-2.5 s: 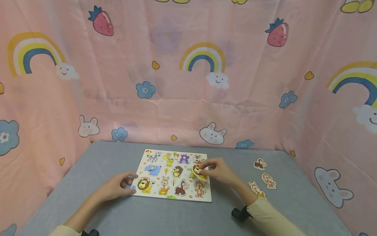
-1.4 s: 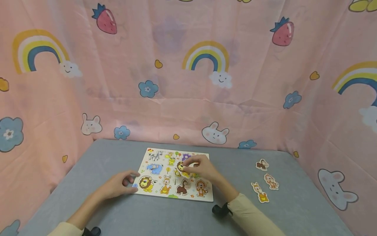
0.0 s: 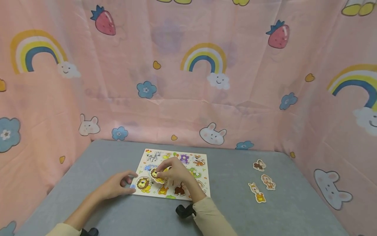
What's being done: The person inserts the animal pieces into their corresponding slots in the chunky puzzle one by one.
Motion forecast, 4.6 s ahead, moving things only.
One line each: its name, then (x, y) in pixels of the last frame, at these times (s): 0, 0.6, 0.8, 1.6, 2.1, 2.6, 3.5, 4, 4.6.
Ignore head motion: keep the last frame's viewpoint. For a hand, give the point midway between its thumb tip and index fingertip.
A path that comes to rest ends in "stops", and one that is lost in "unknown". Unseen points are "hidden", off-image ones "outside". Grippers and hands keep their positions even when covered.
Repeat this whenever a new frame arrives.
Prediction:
yellow lion puzzle piece: (158, 176) (148, 180) (146, 182) (143, 185) stops
right hand: (163, 173) (154, 178) (152, 179) (150, 182) (149, 183) (154, 175) (181, 163) (206, 160) (238, 164)

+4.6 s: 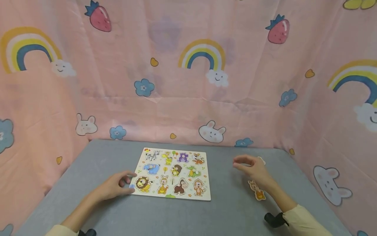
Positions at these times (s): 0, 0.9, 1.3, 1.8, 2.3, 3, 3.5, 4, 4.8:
orange kangaroo puzzle piece: (257, 191) (257, 191) (257, 191) (257, 191) (257, 190) (257, 190) (254, 181) (242, 175) (222, 172)
right hand: (238, 162) (260, 170) (264, 174) (263, 184) (260, 188) (260, 188) (257, 177) (245, 173) (226, 170)

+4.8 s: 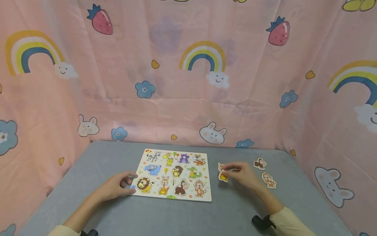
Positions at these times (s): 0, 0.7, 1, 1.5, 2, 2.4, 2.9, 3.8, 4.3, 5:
orange kangaroo puzzle piece: (223, 173) (207, 171) (200, 170) (191, 169) (187, 168) (180, 173) (170, 176) (165, 182) (164, 185) (163, 186)
right hand: (227, 171) (210, 169) (203, 167) (194, 165) (192, 166) (185, 171) (174, 174) (170, 180) (169, 182) (168, 183)

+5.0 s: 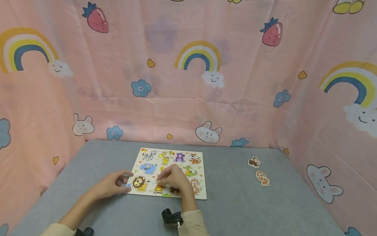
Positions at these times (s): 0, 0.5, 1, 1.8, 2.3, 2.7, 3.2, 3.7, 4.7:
right hand: (164, 181) (164, 182) (164, 182) (165, 182) (178, 166) (186, 159) (199, 162) (217, 162) (254, 159)

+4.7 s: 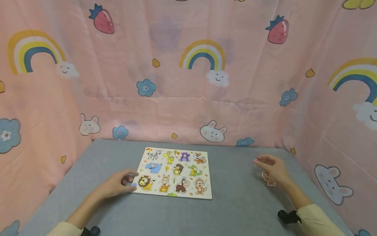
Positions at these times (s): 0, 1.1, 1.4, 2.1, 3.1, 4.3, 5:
dark brown gorilla puzzle piece: (260, 162) (260, 162) (260, 162) (259, 162) (251, 160) (233, 164) (221, 166)
right hand: (260, 159) (266, 158) (265, 158) (264, 160) (255, 157) (237, 162) (226, 164)

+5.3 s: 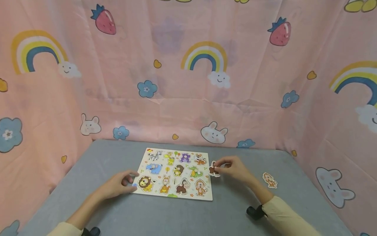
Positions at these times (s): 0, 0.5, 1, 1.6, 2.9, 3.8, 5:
dark brown gorilla puzzle piece: (215, 169) (204, 173) (197, 175) (192, 178) (183, 188) stops
right hand: (219, 167) (209, 171) (203, 172) (197, 175) (189, 184) (187, 186) (192, 180)

